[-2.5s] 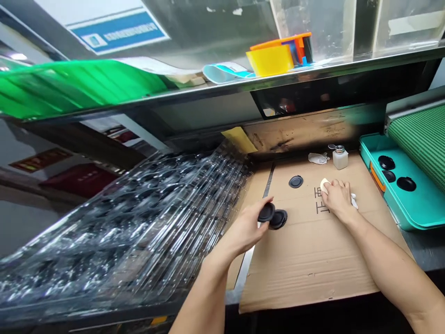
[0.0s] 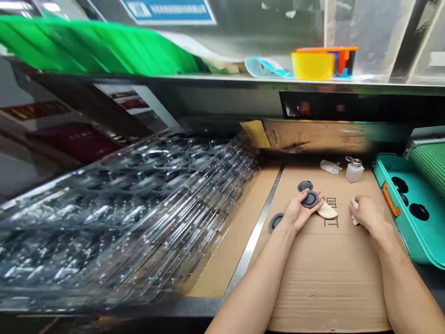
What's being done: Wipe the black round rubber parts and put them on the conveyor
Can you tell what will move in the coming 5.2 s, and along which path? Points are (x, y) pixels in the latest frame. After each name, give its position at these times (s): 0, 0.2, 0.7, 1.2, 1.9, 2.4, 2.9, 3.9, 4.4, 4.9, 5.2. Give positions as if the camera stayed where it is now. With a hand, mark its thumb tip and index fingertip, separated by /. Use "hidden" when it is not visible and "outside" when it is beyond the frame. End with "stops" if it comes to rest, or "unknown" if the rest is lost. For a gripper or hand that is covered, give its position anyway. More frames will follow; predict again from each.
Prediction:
black round rubber part: (309, 199) (314, 199) (320, 205) (320, 205) (323, 199) (330, 204) (322, 203) (321, 194) (316, 198) (320, 203) (319, 205)
small white cloth: (355, 212) (348, 195) (321, 202) (324, 200) (338, 195) (346, 192) (346, 190) (317, 199) (317, 204) (326, 195) (321, 195)
left hand: (307, 192)/(309, 190) (306, 190)/(314, 189) (319, 193)/(327, 191) (321, 194)/(327, 192) (322, 193)/(330, 192) (322, 194)/(334, 197) (315, 196)/(325, 194) (313, 191)/(324, 188) (309, 191)/(319, 188) (313, 194)/(324, 191) (315, 194)/(324, 192)
right hand: (353, 203)/(355, 203) (348, 196)/(346, 197) (325, 202)/(322, 202) (325, 199)/(323, 200) (326, 198)/(323, 199) (347, 190)/(347, 194) (345, 189)/(345, 188) (317, 204)/(313, 204) (321, 207)/(318, 209) (328, 196)/(325, 196) (324, 199)/(320, 197)

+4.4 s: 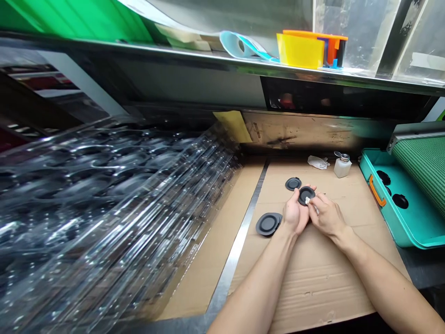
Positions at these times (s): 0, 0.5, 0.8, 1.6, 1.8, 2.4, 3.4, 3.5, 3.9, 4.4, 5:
black round rubber part: (306, 195) (310, 200) (309, 202) (302, 197) (300, 196) (309, 206) (312, 204) (311, 202) (311, 203) (315, 209) (318, 210)
small white cloth: (308, 200) (318, 191) (313, 192) (363, 208) (350, 205) (314, 197) (345, 155) (340, 162) (315, 195) hidden hidden
left hand: (298, 188)/(309, 185) (303, 191)/(314, 188) (305, 191)/(315, 189) (295, 190)/(302, 187) (290, 186)/(305, 189) (305, 188)/(317, 203) (309, 188)/(318, 195) (308, 186)/(318, 194) (305, 187)/(319, 205) (313, 193)/(320, 217) (316, 198)/(322, 220)
right hand: (311, 203)/(309, 206) (319, 192)/(315, 193) (315, 195)/(310, 194) (328, 195)/(332, 193) (334, 195)/(338, 193) (316, 200)/(312, 198) (351, 153)/(350, 154) (349, 146)/(349, 150) (317, 199)/(315, 198) (320, 203)/(318, 207) (322, 206)/(322, 214)

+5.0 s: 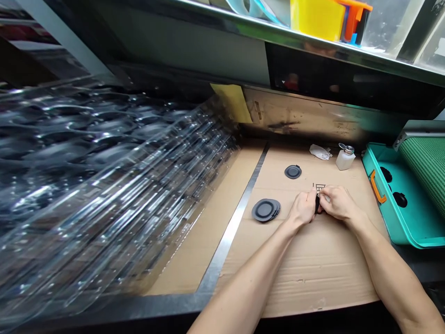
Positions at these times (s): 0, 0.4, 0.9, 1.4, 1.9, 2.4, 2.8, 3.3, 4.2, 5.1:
black round rubber part: (317, 203) (317, 205) (318, 208) (308, 194) (304, 191) (312, 195) (314, 200) (316, 203) (318, 203) (320, 205)
small white cloth: hidden hidden (323, 193) (333, 197) (342, 200) (351, 203) (337, 196) (320, 195) hidden hidden
left hand: (316, 191)/(321, 213) (316, 191)/(321, 214) (318, 193)/(320, 215) (302, 186)/(316, 191) (298, 184)/(313, 185) (309, 178)/(317, 188) (314, 182)/(321, 195) (313, 185)/(321, 207) (315, 186)/(322, 207) (318, 190)/(323, 212)
right hand: (322, 199)/(321, 208) (322, 199)/(322, 209) (324, 202)/(323, 209) (334, 189)/(330, 192) (333, 189)/(334, 188) (352, 186)/(356, 194) (336, 192)/(333, 197) (322, 198)/(322, 204) stops

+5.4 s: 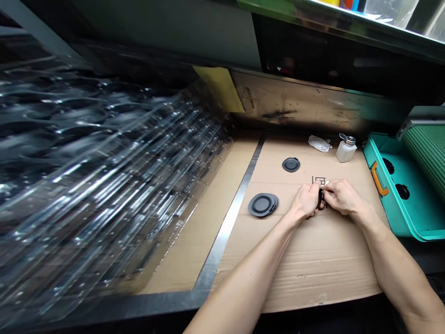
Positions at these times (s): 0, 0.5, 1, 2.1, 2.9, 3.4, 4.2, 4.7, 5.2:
black round rubber part: (320, 197) (319, 196) (308, 183) (309, 180) (306, 179) (311, 176) (309, 180) (303, 177) (301, 177)
cream round sponge pad: (333, 193) (333, 193) (333, 193) (322, 171) (324, 185) (316, 190) (335, 179) (327, 184) (330, 177)
small white cloth: hidden hidden (344, 187) (362, 193) stops
left hand: (318, 180)/(323, 202) (317, 179)/(323, 201) (300, 174)/(315, 179) (303, 173)/(317, 169) (300, 173)/(309, 170) (306, 174)/(314, 172) (298, 173)/(310, 169) (293, 169)/(311, 168) (292, 170)/(310, 169)
right hand: (326, 192)/(327, 200) (325, 191)/(326, 199) (342, 171)/(339, 176) (311, 183)/(311, 175) (321, 184)/(318, 179) (313, 186)/(311, 186) (333, 175)/(331, 174) (326, 179)/(325, 178) (331, 174)/(329, 173)

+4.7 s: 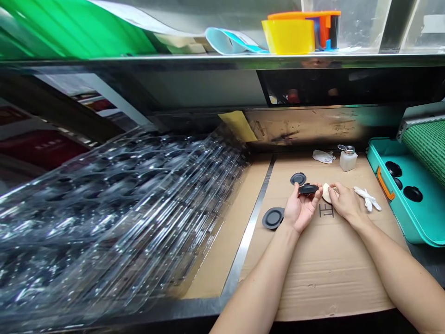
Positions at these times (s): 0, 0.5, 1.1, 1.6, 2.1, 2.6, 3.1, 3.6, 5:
black round rubber part: (308, 189) (306, 189) (317, 197) (330, 205) (317, 194) (323, 201) (326, 204) (326, 201) (314, 194)
cream round sponge pad: (327, 193) (328, 187) (334, 203) stops
small white cloth: (368, 199) (368, 199) (353, 186) (353, 145) (343, 168) (332, 195) (340, 215) (343, 218) (346, 181)
left hand: (298, 183)/(314, 179) (297, 184)/(313, 180) (312, 181)/(324, 187) (326, 184)/(339, 193) (310, 179)/(323, 187) (316, 184)/(327, 201) (321, 187)/(328, 207) (323, 190)/(330, 209) (308, 186)/(322, 188)
right hand: (331, 188)/(330, 187) (334, 183)/(333, 182) (354, 185)/(354, 188) (356, 142)/(354, 145) unknown

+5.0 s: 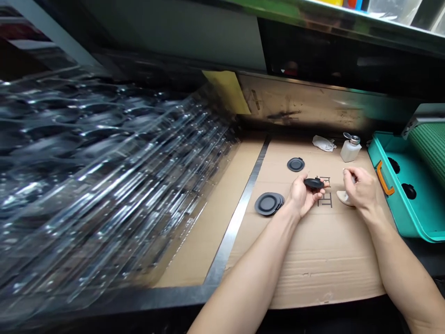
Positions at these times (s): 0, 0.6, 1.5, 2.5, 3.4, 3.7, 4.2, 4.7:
black round rubber part: (314, 184) (310, 181) (321, 184) (320, 182) (315, 183) (313, 181) (314, 181) (321, 197)
cream round sponge pad: (344, 198) (348, 197) (335, 174) (338, 179) (338, 180) (334, 183) stops
small white cloth: (348, 173) (367, 190) stops
left hand: (308, 175)/(322, 178) (304, 173)/(316, 173) (315, 175)/(323, 172) (312, 175)/(323, 172) (305, 176)/(319, 172) (304, 174)/(317, 172) (322, 189)/(321, 173) (329, 210)/(325, 174)
right hand: (347, 172)/(343, 173) (347, 200)/(343, 189) (329, 180)/(331, 172) (331, 180)/(330, 178) (339, 175)/(338, 174) (334, 179)/(335, 178) stops

